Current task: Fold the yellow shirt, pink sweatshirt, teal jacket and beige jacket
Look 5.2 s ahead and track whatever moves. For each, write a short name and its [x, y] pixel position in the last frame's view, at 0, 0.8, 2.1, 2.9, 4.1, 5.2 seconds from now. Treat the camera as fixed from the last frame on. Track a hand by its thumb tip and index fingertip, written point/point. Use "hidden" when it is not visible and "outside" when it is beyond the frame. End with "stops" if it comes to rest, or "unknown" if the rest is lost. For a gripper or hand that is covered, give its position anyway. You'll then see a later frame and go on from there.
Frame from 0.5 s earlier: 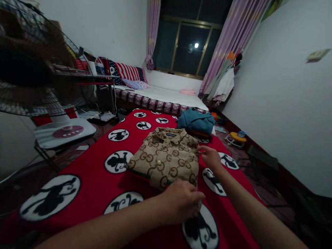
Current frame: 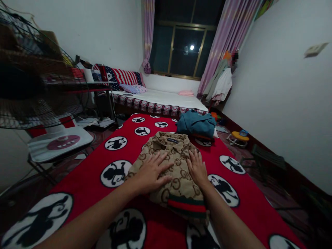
beige patterned jacket: [170, 172] [174, 174] [170, 173] [170, 174] [178, 169] [185, 176]
left hand: [170, 176]/[173, 161] [176, 181]/[182, 170] [166, 152]/[166, 142] [168, 147]/[165, 137] [151, 179]/[147, 165] [165, 174]/[162, 168]
right hand: [188, 158]/[189, 149] [197, 151]/[197, 149] [185, 153]/[185, 149] [182, 157]/[186, 147] [204, 185]/[204, 172] [206, 169]/[207, 163]

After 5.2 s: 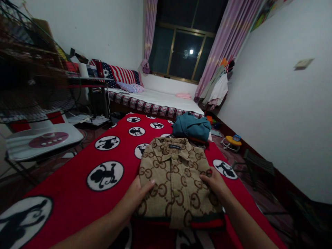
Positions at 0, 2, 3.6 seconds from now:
beige patterned jacket: [177, 180] [194, 120] hidden
left hand: [157, 178]/[154, 171] [164, 161]/[166, 164] [162, 162]/[166, 163]
right hand: [200, 174]/[201, 167] [202, 117]/[206, 113] unknown

